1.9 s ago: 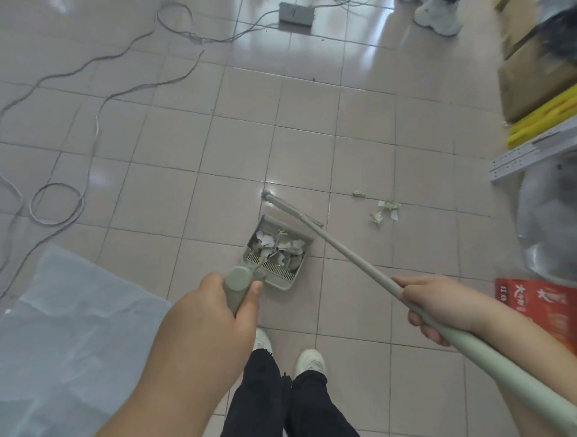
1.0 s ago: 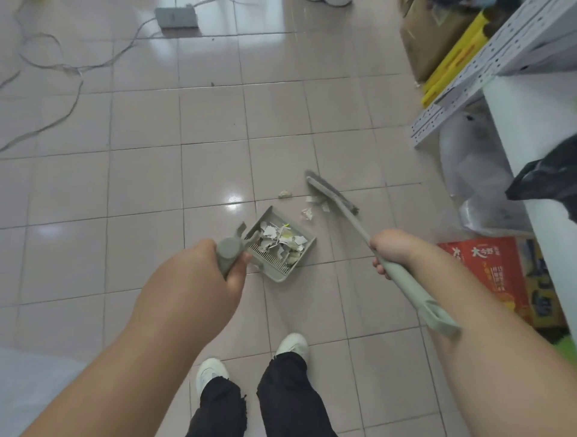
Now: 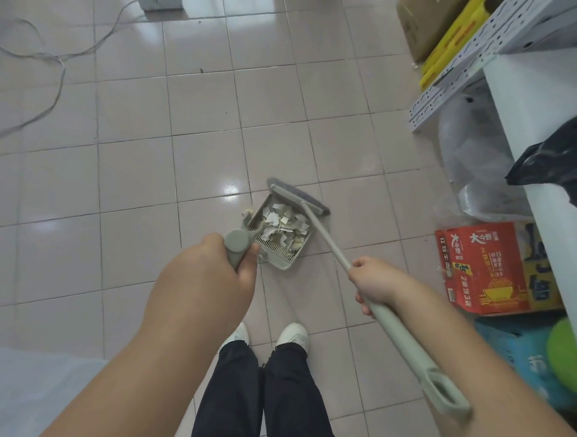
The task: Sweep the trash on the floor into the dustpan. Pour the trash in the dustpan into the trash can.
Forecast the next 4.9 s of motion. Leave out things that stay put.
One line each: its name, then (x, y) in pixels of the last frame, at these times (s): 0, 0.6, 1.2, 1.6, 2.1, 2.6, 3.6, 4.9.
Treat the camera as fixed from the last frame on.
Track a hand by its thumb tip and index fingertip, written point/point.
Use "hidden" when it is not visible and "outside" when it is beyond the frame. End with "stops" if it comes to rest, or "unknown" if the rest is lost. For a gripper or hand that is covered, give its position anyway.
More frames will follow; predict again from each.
pale green long-handled broom: (347, 266) (345, 239) (258, 339) (257, 324) (215, 365) (261, 404) outside hidden
pale green long-handled dustpan: (278, 233) (201, 297) (106, 344) (93, 362) (104, 362) (160, 408) outside hidden
pile of paper scraps: (283, 227) (209, 284) (111, 338) (97, 352) (106, 354) (164, 400) outside hidden
left hand: (252, 235)/(225, 263) (156, 303)/(141, 336) (65, 359)/(46, 393) (64, 371)/(42, 404) (77, 389)/(74, 404) outside outside unknown
right hand: (356, 272)/(345, 273) (355, 244)/(349, 250) (268, 349)/(262, 349) (264, 334)/(255, 327) (223, 379)/(224, 378) (265, 405)/(262, 410) outside unknown

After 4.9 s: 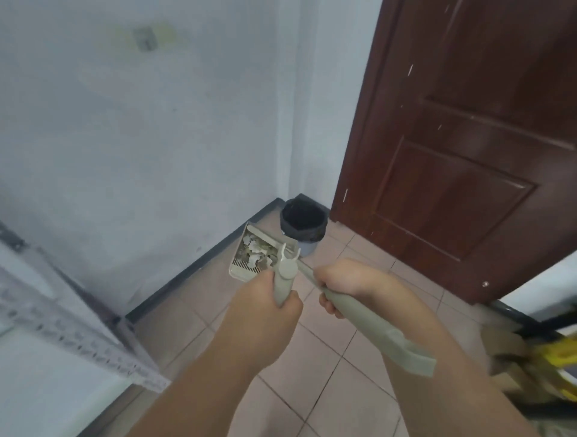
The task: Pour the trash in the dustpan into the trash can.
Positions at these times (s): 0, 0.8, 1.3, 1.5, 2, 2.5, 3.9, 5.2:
pale green long-handled broom: (317, 279) (355, 167) (344, 159) (346, 165) (352, 171) (357, 171) (376, 180) (358, 142)
pale green long-handled dustpan: (260, 256) (328, 134) (321, 135) (323, 136) (324, 146) (329, 144) (326, 167) (325, 140)
pile of paper scraps: (258, 252) (292, 191) (295, 194) (295, 193) (296, 195) (296, 193) (300, 206) (308, 220)
left hand: (290, 285)/(284, 295) (338, 158)/(336, 158) (330, 155)/(327, 155) (333, 158)/(330, 156) (333, 179)/(331, 176) (342, 174)/(340, 175) (342, 219)/(337, 218) (317, 147)/(315, 146)
right hand: (321, 278)/(319, 284) (358, 168)/(354, 170) (347, 162)/(342, 162) (349, 168)/(344, 168) (353, 173)/(349, 173) (360, 176)/(358, 175) (381, 185)/(380, 183) (361, 143)/(358, 143)

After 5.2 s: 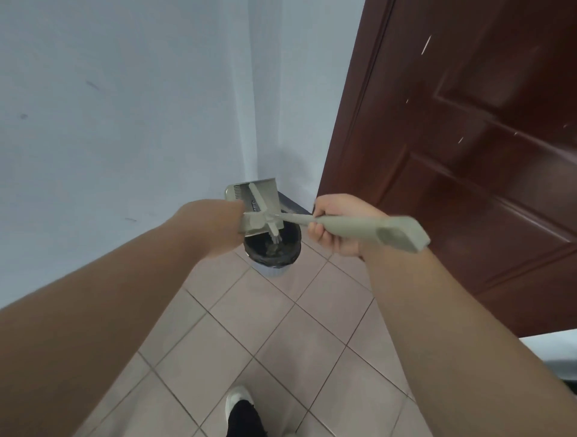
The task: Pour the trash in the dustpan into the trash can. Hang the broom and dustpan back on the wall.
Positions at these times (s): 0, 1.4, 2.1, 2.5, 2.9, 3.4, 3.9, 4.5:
pale green long-handled broom: (311, 220) (176, 1) outside outside outside outside outside outside
pale green long-handled dustpan: (253, 206) (188, 97) (143, 66) (144, 95) (151, 134) (94, 176) (34, 185) (39, 187)
left hand: (239, 222)/(235, 220) (143, 14)/(124, 21) outside outside outside outside/(11, 47) outside outside
right hand: (318, 220)/(310, 225) outside/(181, 10) (133, 6)/outside outside outside outside outside outside

